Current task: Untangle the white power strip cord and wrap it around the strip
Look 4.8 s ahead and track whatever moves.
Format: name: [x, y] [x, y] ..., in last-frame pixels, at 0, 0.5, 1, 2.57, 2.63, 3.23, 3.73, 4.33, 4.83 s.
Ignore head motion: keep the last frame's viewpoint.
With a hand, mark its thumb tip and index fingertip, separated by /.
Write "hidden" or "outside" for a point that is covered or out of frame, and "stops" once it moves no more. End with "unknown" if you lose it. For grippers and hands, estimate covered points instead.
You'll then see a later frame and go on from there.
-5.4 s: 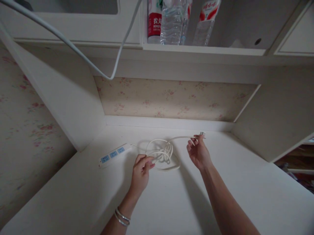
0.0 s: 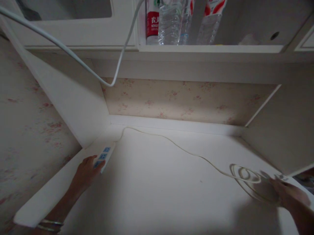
white power strip with cord: [104, 157] [103, 158] [103, 158] [145, 164] [145, 166] [152, 187] [152, 170] [154, 182] [160, 208]
left hand: [103, 162]/[98, 156] [108, 163]/[96, 158] [106, 163]/[102, 161] [142, 172]/[144, 157] [141, 173]/[145, 159] [141, 194]/[153, 177] [148, 181]/[148, 163] [142, 188]/[153, 173] [148, 217]/[161, 197]

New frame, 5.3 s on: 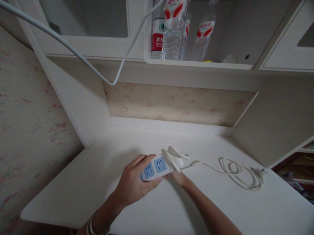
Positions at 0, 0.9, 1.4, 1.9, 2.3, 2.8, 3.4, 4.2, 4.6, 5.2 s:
white power strip with cord: [159, 165] [161, 180] [166, 190] [161, 164] [154, 157] [167, 187] [174, 194] [171, 192] [163, 171] [162, 171]
left hand: [157, 176]/[157, 158] [151, 187]/[160, 172] [156, 200]/[166, 180] [158, 173]/[159, 157] [148, 163]/[152, 152] [153, 192]/[172, 178] [163, 200]/[178, 183] [181, 209]/[164, 189] [167, 179]/[159, 174] [160, 179]/[158, 167]

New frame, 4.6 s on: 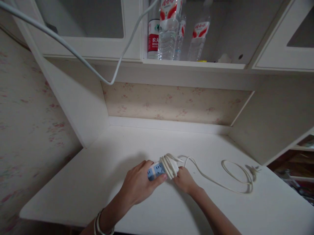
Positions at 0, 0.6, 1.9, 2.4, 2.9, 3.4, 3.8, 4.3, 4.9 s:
white power strip with cord: [160, 169] [159, 169] [164, 175] [162, 173] [173, 200] [160, 165] [155, 156] [168, 179] [174, 190]
left hand: [163, 176]/[156, 171] [157, 177]/[155, 165] [163, 188]/[161, 172] [158, 182]/[158, 169] [169, 217]/[172, 192] [160, 175]/[158, 158] [154, 165]/[151, 153] [164, 186]/[168, 170] [171, 201]/[173, 186]
right hand: [171, 172]/[173, 178] [169, 173]/[174, 180] [166, 173]/[170, 182] [168, 171]/[174, 178] [163, 165]/[170, 177] unknown

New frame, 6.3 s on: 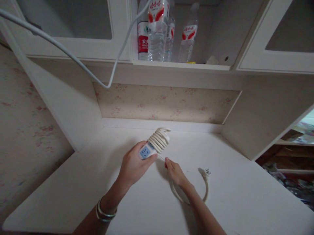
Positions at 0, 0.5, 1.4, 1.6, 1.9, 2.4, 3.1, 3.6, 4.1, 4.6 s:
white power strip with cord: [154, 145] [152, 156] [171, 178] [164, 160] [148, 147] [157, 160] [174, 184] [154, 149] [163, 162] [163, 180]
left hand: [153, 153]/[149, 144] [148, 163]/[148, 155] [167, 192]/[167, 172] [160, 172]/[158, 154] [147, 155]/[143, 146] [153, 168]/[153, 156] [165, 197]/[168, 179] [151, 158]/[149, 148] [157, 175]/[159, 163] [161, 187]/[162, 178]
right hand: [168, 158]/[166, 168] [170, 161]/[172, 164] [160, 158]/[163, 158] [165, 167]/[166, 169] [170, 172]/[174, 176] [164, 158]/[173, 161] [165, 156]/[166, 168] [166, 176]/[161, 169] [159, 189]/[156, 182] [160, 168]/[163, 168]

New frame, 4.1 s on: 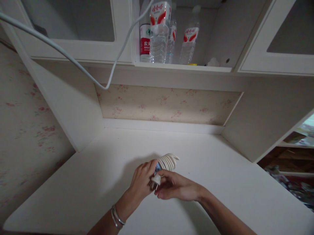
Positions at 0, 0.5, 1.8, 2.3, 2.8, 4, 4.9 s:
white power strip with cord: [164, 164] [164, 182] [166, 167] [169, 169] [174, 167] [206, 152] [209, 152]
left hand: [158, 177]/[159, 164] [161, 189]/[162, 180] [162, 177]/[159, 160] [160, 171]/[161, 164] [165, 168]/[167, 164] [161, 173]/[163, 173] [161, 174]/[164, 174]
right hand: [160, 191]/[156, 183] [160, 169]/[163, 169] [166, 172]/[176, 162] [173, 171]/[179, 163] [178, 169]/[183, 162] [208, 149]/[209, 145] [209, 148]/[210, 145]

